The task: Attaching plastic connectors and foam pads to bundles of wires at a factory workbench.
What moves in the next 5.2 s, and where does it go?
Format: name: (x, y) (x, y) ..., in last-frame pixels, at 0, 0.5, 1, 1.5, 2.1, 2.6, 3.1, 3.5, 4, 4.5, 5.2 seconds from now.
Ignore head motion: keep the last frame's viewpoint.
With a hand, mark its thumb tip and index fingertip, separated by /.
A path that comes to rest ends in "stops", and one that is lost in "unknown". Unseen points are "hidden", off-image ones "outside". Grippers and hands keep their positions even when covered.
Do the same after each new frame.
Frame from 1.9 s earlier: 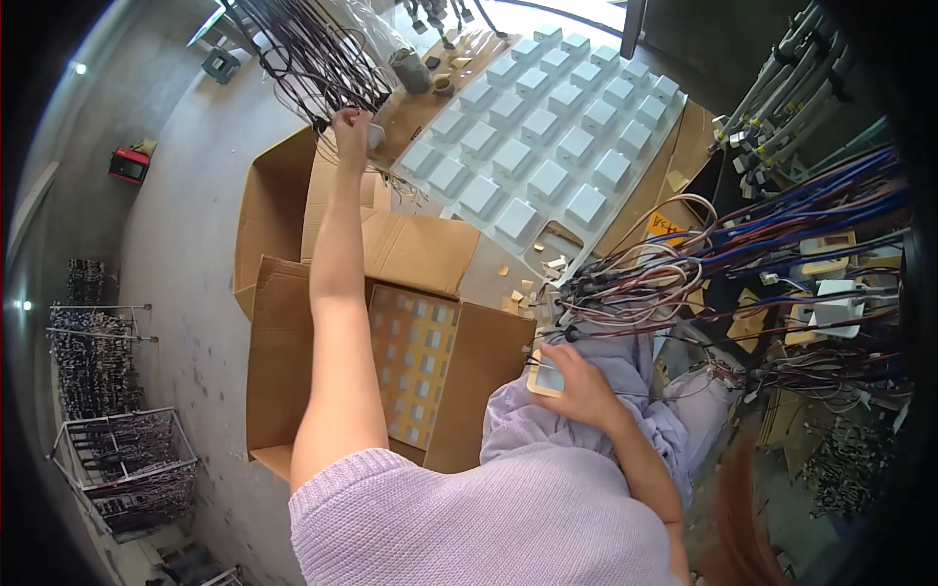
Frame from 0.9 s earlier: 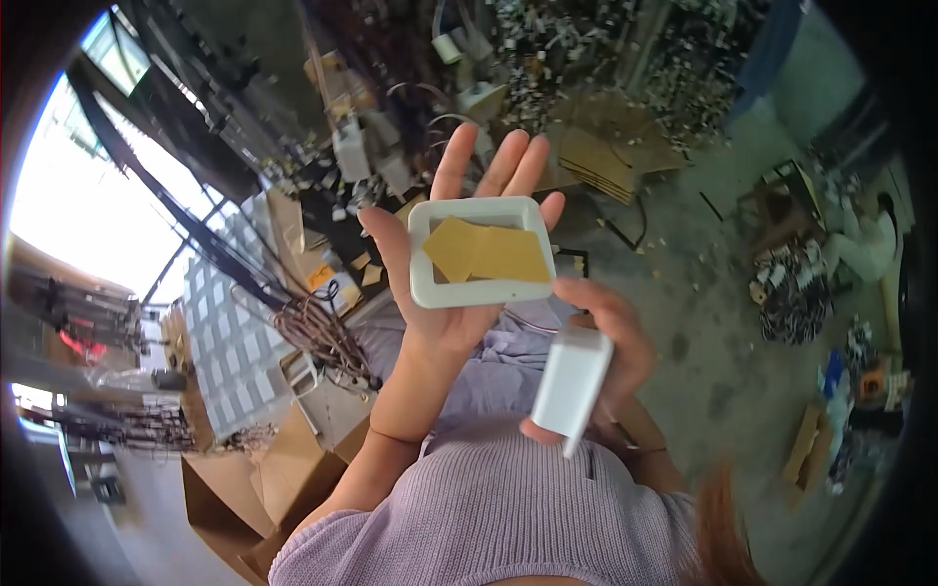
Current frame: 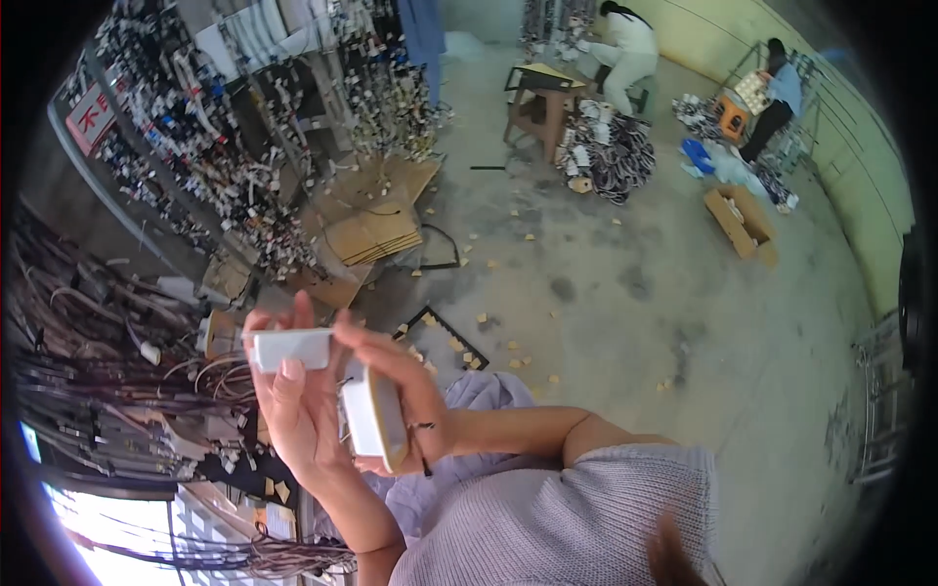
white plastic housing filled with yellow paper scraps: (293, 349) (331, 253) (502, 287) (451, 272) (389, 261) (344, 238) outside outside outside stops
white plastic housing with yellow rim: (374, 418) (405, 451) (410, 459) (414, 464) (409, 461) (423, 443) (409, 427) (384, 513) (334, 566) (360, 566) (369, 565)
sheet of white plastic housings: (213, 527) (213, 527) (213, 527) (213, 527) (213, 527) (213, 527) (213, 527) (213, 527) (213, 527) (213, 527) outside
wire harness with thin black-tipped lead: (425, 457) (461, 486) (449, 487) (440, 487) (452, 475) (463, 463) hidden hidden hidden (340, 561) (352, 562)
left hand: (282, 363)/(258, 312) (348, 310)/(255, 203) (470, 340)/(434, 132) (431, 370)/(368, 220) (312, 293)/(363, 220) (313, 228)/(351, 169) outside outside outside outside outside
right hand: (354, 462)/(363, 354) (385, 479)/(398, 392) (395, 479)/(388, 408) (396, 487)/(377, 416) (398, 487)/(373, 414) (418, 471)/(404, 399) (428, 465)/(385, 393) (412, 531)/(347, 498) (303, 554)/(341, 579) (349, 572)/(349, 566) (366, 567)/(359, 569)

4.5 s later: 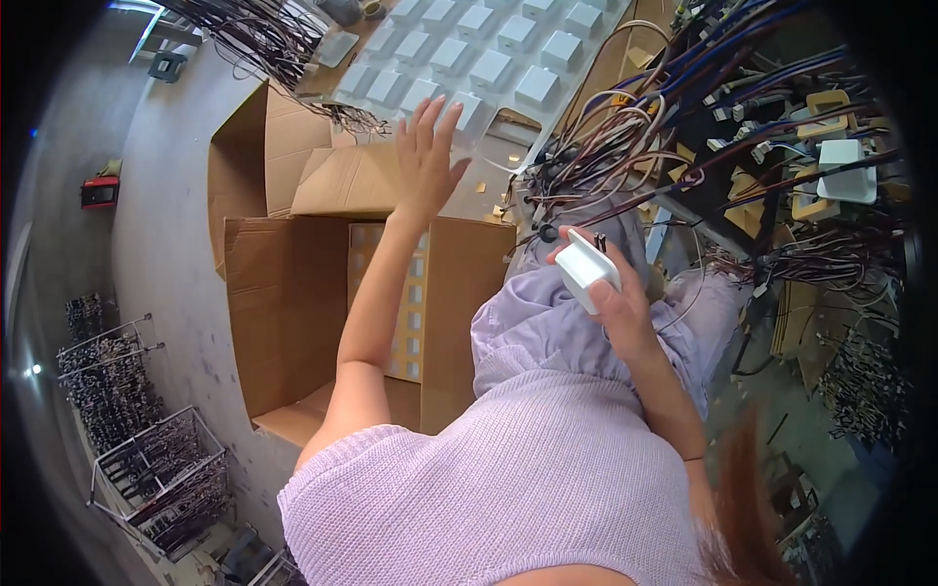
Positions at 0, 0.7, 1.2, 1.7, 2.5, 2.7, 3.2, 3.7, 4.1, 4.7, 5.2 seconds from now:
white plastic housing with yellow rim: (588, 272) (588, 289) (602, 277) (595, 256) (677, 243) (676, 246) (674, 249) (657, 259) (662, 276) (695, 307) (715, 322)
sheet of white plastic housings: (476, 47) (494, 22) (497, 56) stops
wire harness with thin black-tipped lead: (601, 243) (596, 262) (618, 259) (683, 269) (699, 305) (696, 303) (692, 305) (677, 297) (689, 290) (666, 294) (729, 313)
left hand: (460, 152)/(462, 107) (480, 22)/(482, 6) (485, 146)/(478, 109) (603, 276)/(611, 221) (640, 200)/(695, 215) (639, 202)/(691, 222) (642, 216)/(687, 230) (649, 255)/(637, 230) (666, 285)/(665, 271) (654, 284)/(651, 275) (732, 292)/(735, 295)
right hand: (602, 279)/(571, 228) (601, 305)/(567, 247) (578, 303)/(604, 228) (662, 279)/(666, 243) (700, 319)/(715, 312) (696, 311)/(708, 305) (686, 306)/(694, 306) (685, 309)/(687, 297) (687, 296)/(696, 286) (675, 340)/(704, 306) (731, 329)/(733, 333)

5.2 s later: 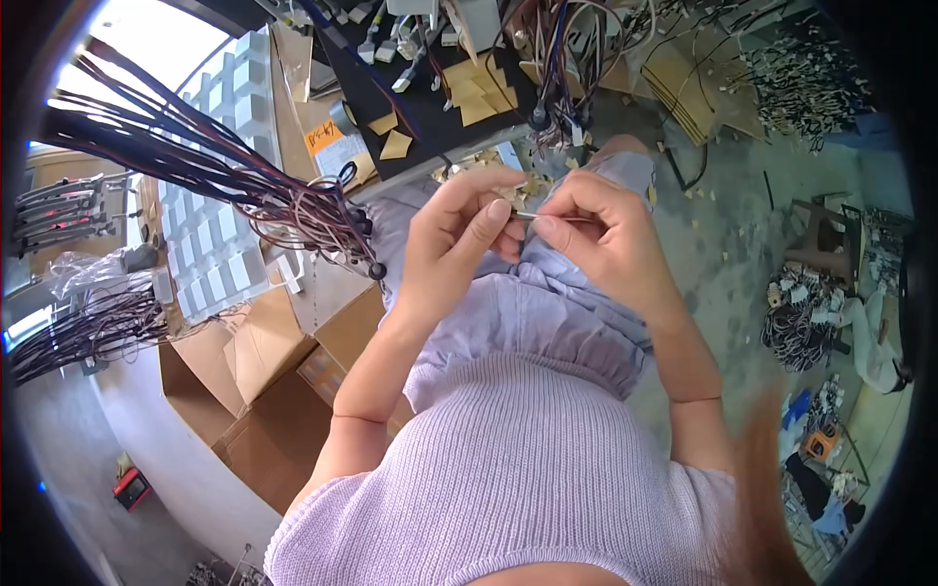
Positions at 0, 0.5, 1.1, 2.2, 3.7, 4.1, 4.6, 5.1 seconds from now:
white plastic housing with yellow rim: (537, 229) (561, 231) hidden (588, 219) (507, 218) stops
wire harness with thin black-tipped lead: (528, 215) (534, 214) (545, 228) (529, 217) (426, 223) (453, 212) stops
left hand: (503, 200)/(521, 191) (510, 223)/(522, 203) (444, 177)/(555, 186) (471, 219)/(542, 202) (400, 225)/(396, 221) (431, 203)/(430, 202) (445, 197)/(445, 196) (433, 199)/(437, 198)
right hand: (546, 225)/(555, 225) (558, 218)/(557, 214) (571, 227)/(572, 225) (584, 206)/(588, 200) (453, 185)/(424, 168) (477, 81)/(458, 78) outside outside

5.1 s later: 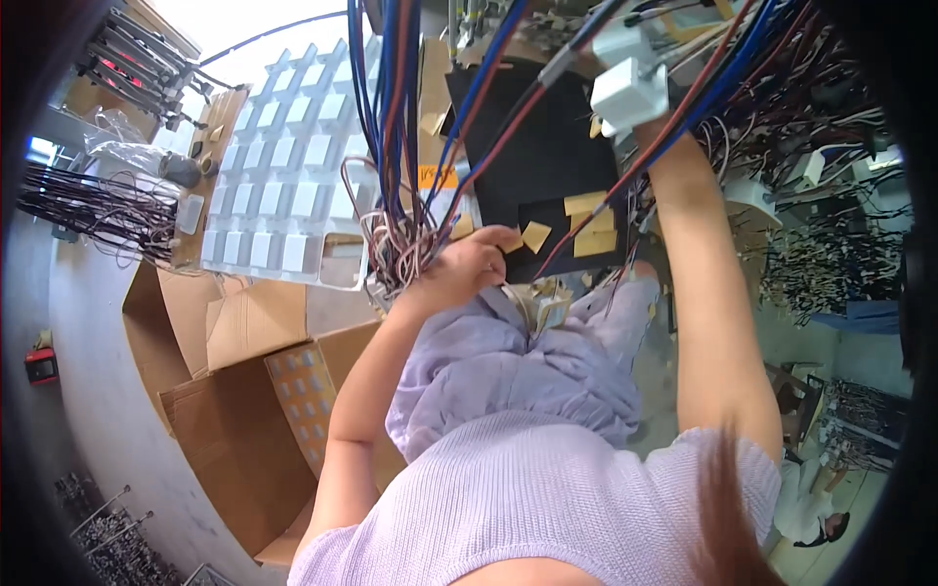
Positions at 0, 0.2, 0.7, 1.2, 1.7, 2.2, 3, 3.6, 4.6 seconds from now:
white plastic housing with yellow rim: (551, 315) (550, 315) (561, 317) (565, 323) (570, 329) (563, 344) (564, 344) hidden hidden
wire harness with thin black-tipped lead: (511, 296) (515, 290) (514, 265) (513, 263) (503, 343) (520, 367) (533, 360) (491, 352) (501, 333)
small black foam pad: hidden hidden hidden (513, 209) (622, 323) (536, 376) (515, 368) (516, 352) (511, 291)
left hand: (496, 277)/(499, 278) (494, 275)/(499, 273) (501, 252)/(501, 246) unknown
right hand: (540, 81)/(536, 67) (508, 139)/(516, 132) (516, 188)/(522, 181) (533, 208)/(533, 202) (612, 332)/(622, 323) (539, 375)/(544, 363) (555, 348)/(573, 308) (524, 354)/(529, 339) (516, 379)/(520, 306)

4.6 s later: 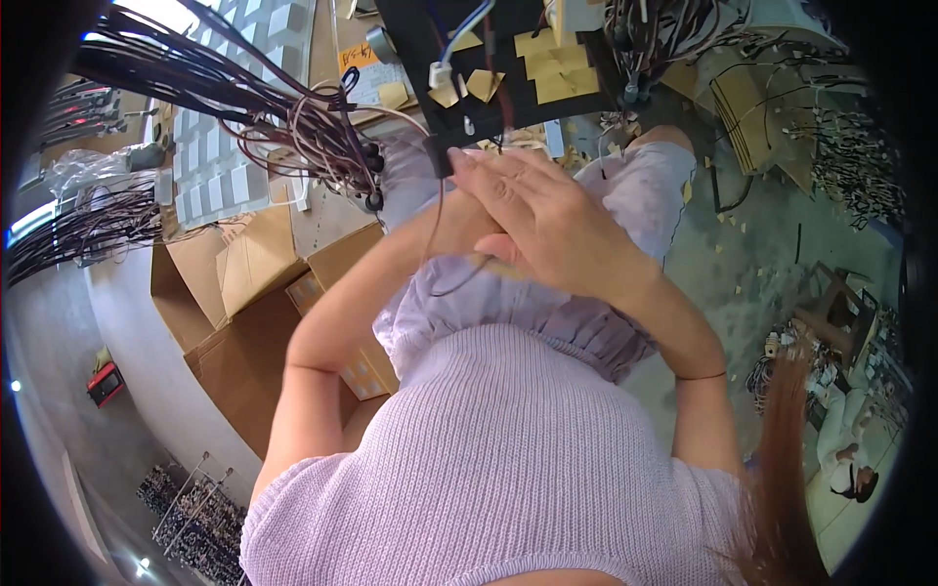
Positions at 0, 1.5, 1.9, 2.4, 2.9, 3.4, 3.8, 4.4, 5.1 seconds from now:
white plastic housing with yellow rim: hidden (479, 362) (482, 358) (454, 194) (437, 244) outside stops
wire harness with thin black-tipped lead: (438, 212) (489, 334) (500, 332) (443, 242) (477, 187) (548, 79) outside outside hidden
wire harness with thin black-tipped lead: hidden hidden hidden hidden hidden (394, 264) (223, 304) (243, 218) (483, 141)
small black foam pad: (438, 157) (499, 348) (496, 347) (430, 144) hidden hidden hidden hidden hidden
left hand: (511, 236)/(529, 207) (497, 389)/(516, 368) (497, 380)/(512, 358) (452, 178)/(458, 148) (447, 242)/(460, 201) (421, 282)/(435, 233) (179, 293)/(162, 287) (262, 216)/(199, 260) (506, 201)/(510, 190)
right hand: (470, 271)/(456, 174) (528, 350)/(532, 341) (532, 338)/(542, 334) (453, 284)/(449, 244) (462, 319)/(449, 271) (427, 362)/(440, 345) outside (699, 17)/outside (507, 274)/(582, 202)

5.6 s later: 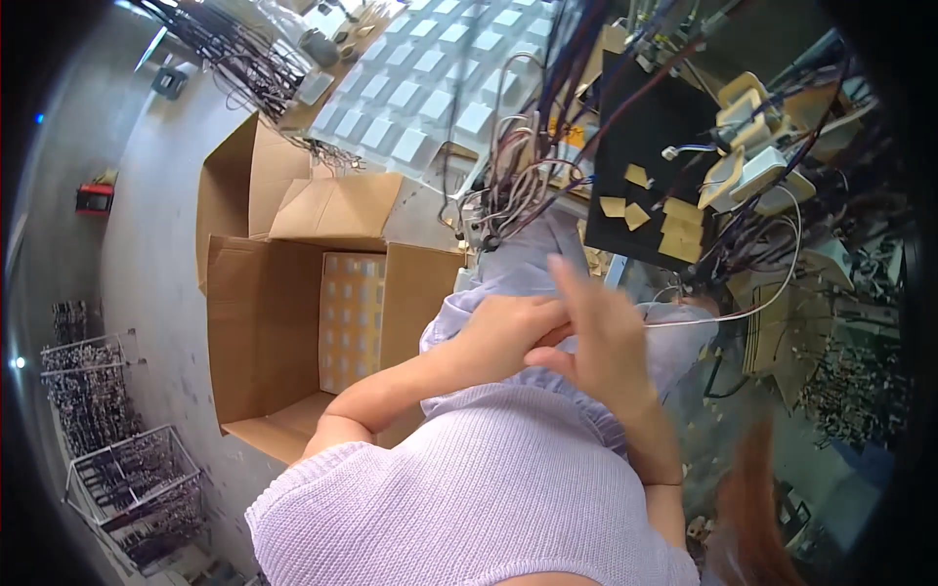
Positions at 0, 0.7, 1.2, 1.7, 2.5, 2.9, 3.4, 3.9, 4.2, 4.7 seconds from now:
white plastic housing with yellow rim: (410, 146) (414, 146) (346, 285) (584, 341) (611, 290) (615, 299) (626, 311) (682, 315) (716, 317) (711, 315)
wire harness with thin black-tipped lead: (667, 322) (458, 107) (419, 268) (704, 356) (625, 298) (695, 337) (638, 326) (633, 312) (639, 320) (640, 322)
left hand: (561, 341)/(562, 326) (428, 151)/(404, 144) (293, 262)/(403, 218) (581, 351)/(608, 335) (610, 321)/(614, 274) (595, 320)/(611, 287) (593, 310)/(601, 295) (623, 317)/(632, 299) (615, 329)/(634, 303) (624, 318)/(634, 311)
right hand: (560, 337)/(592, 305) (438, 98)/(427, 116) (456, 281)/(444, 268) (607, 319)/(593, 307) (636, 308)/(642, 296) (624, 321)/(628, 314) (612, 329)/(639, 297) (638, 339)/(644, 324) (650, 332)/(652, 332) (650, 335)/(649, 331)

